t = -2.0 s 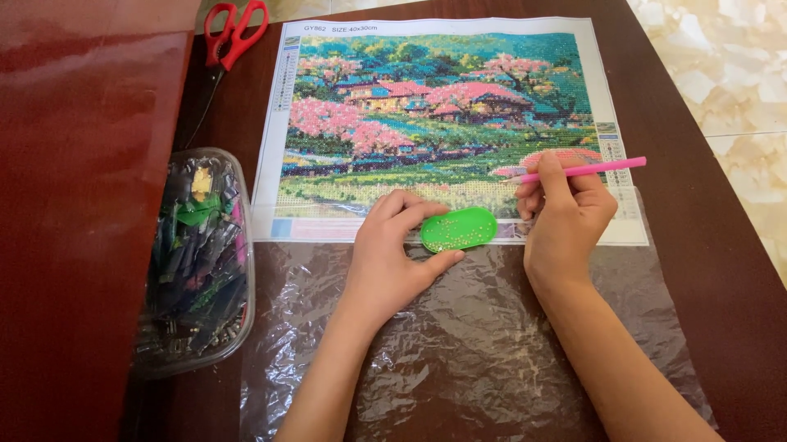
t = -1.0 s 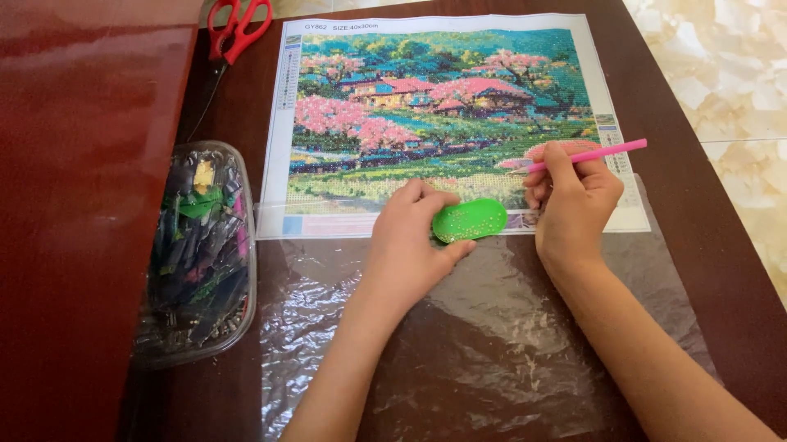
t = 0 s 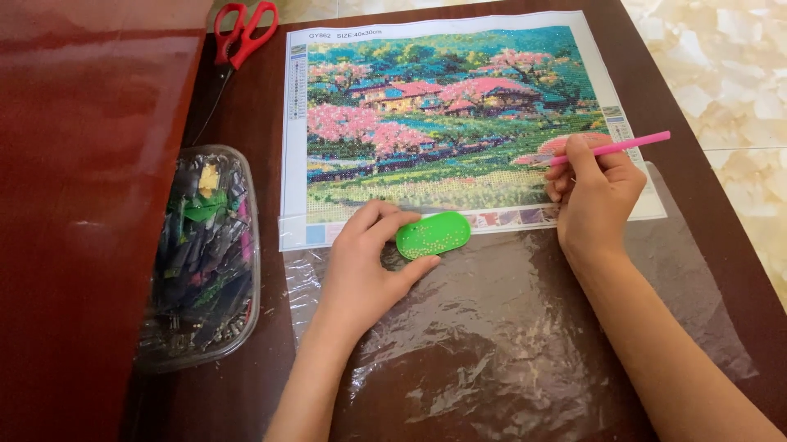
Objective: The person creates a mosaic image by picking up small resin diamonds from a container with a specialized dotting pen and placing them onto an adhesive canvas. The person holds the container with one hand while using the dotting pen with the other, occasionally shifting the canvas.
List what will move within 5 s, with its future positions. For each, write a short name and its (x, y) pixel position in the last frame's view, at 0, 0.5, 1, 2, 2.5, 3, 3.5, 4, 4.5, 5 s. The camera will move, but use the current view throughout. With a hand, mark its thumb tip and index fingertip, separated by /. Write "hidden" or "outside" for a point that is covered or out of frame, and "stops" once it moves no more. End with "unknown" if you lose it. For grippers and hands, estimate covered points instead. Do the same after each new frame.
green oval diamond tray: (433, 235) (430, 235) (417, 238) stops
pink dotting pen: (605, 149) (604, 150) (604, 150) (489, 164) (514, 166) (451, 206) (489, 173) (484, 165) (508, 164) (528, 168)
left hand: (433, 263)/(418, 219) (428, 262)/(416, 219) (422, 270)/(404, 224) (419, 276)/(405, 228) stops
right hand: (576, 138)/(567, 147) (575, 138)/(567, 149) (572, 138)/(560, 154) (459, 165)/(455, 179) (482, 156)/(471, 173) (419, 207)/(419, 224) (451, 171)/(447, 188) (450, 158)/(444, 179) (478, 153)/(467, 172) (504, 152)/(487, 168)

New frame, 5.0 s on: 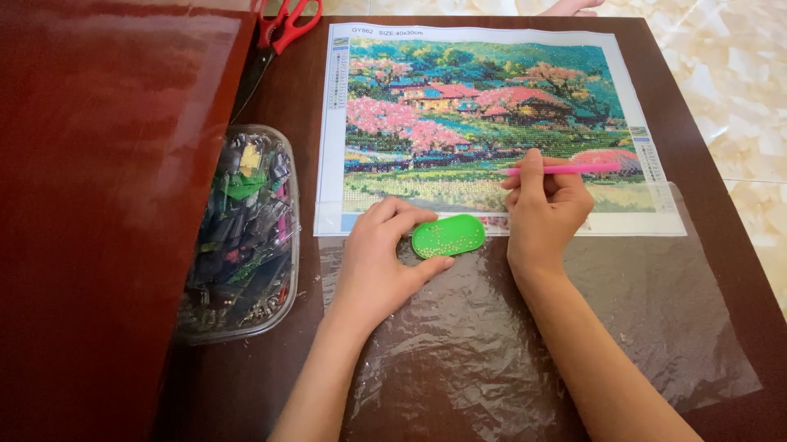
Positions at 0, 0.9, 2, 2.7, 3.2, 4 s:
pink dotting pen: (559, 169) (509, 166) (488, 207) stops
right hand: (537, 153)/(519, 167) (478, 164)/(473, 176) (454, 205)/(452, 225) stops

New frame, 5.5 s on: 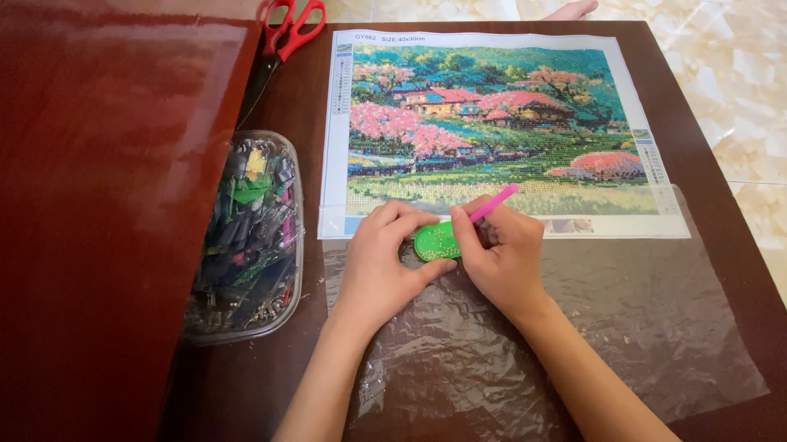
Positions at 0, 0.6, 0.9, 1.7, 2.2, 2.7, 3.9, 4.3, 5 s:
pink dotting pen: (486, 207) (486, 206) (486, 205) (486, 205) (610, 164) (593, 164) (594, 170) (585, 172) (597, 186)
right hand: (457, 208)/(455, 228) (458, 206)/(457, 229) (458, 206)/(458, 228) (458, 205)/(455, 227) (574, 158)/(567, 175) (562, 158)/(554, 172) (560, 167)/(548, 193) (555, 170)/(548, 185) (559, 176)/(543, 205)

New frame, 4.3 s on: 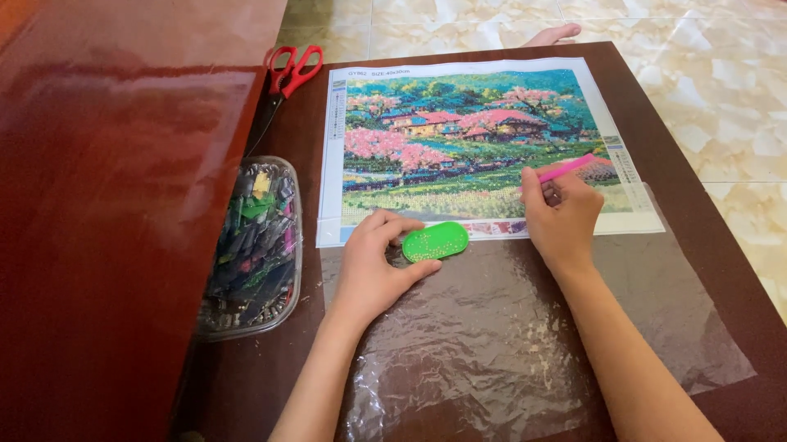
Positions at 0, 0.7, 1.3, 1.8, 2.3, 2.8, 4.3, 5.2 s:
pink dotting pen: (558, 171) (564, 181) (525, 202) (519, 204) (516, 198) (517, 196) (505, 193) (472, 207)
right hand: (530, 170)/(527, 185) (530, 174)/(519, 201) (499, 202)/(491, 215) (494, 201)/(488, 219) (490, 197)/(484, 213) (491, 195)/(485, 210) (476, 191)/(472, 207) (450, 191)/(455, 181)

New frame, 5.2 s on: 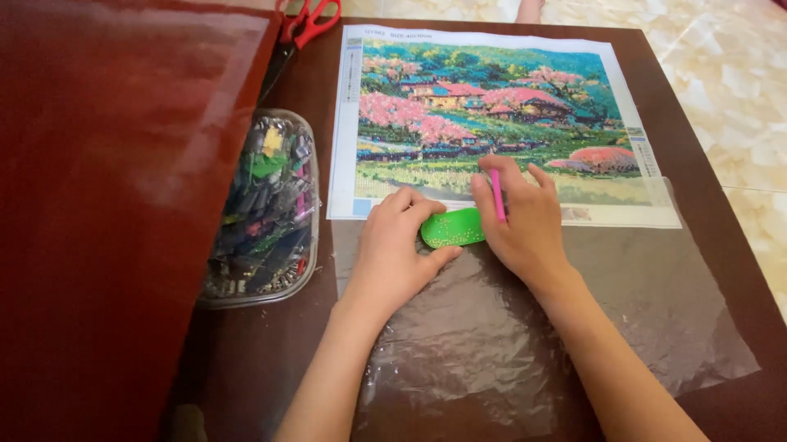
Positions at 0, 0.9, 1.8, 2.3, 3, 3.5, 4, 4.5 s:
green oval diamond tray: (455, 228) (431, 219) stops
pink dotting pen: (498, 195) (514, 192) (506, 164) (510, 182) (498, 186) (499, 183) stops
left hand: (453, 257)/(441, 215) (430, 247)/(414, 205) stops
right hand: (477, 177)/(481, 166) (481, 188)/(488, 163) (474, 157)/(463, 152) (472, 179)/(467, 190) (467, 182)/(463, 196) (467, 182)/(464, 189) (468, 182)/(464, 186) (467, 175)/(460, 185)

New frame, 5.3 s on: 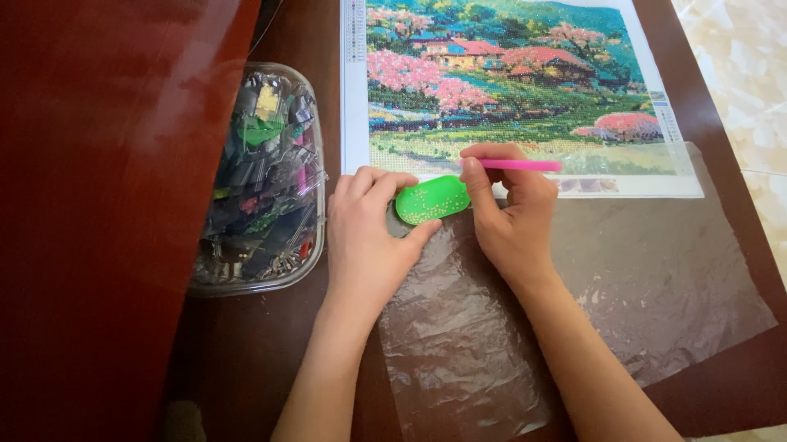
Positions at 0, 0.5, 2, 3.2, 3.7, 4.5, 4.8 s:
pink dotting pen: (512, 165) (514, 163) (511, 161) (469, 206) (468, 215) (477, 214) (476, 215)
left hand: (434, 231)/(416, 188) (435, 232)/(417, 189) (433, 231)/(414, 189) (439, 230)/(405, 192) (440, 232)/(394, 191) stops
right hand: (471, 159)/(462, 155) (471, 157)/(465, 156) (470, 156)/(463, 158) (436, 179)/(422, 171) (433, 180)/(423, 191) (443, 174)/(435, 191) (442, 175)/(432, 191)

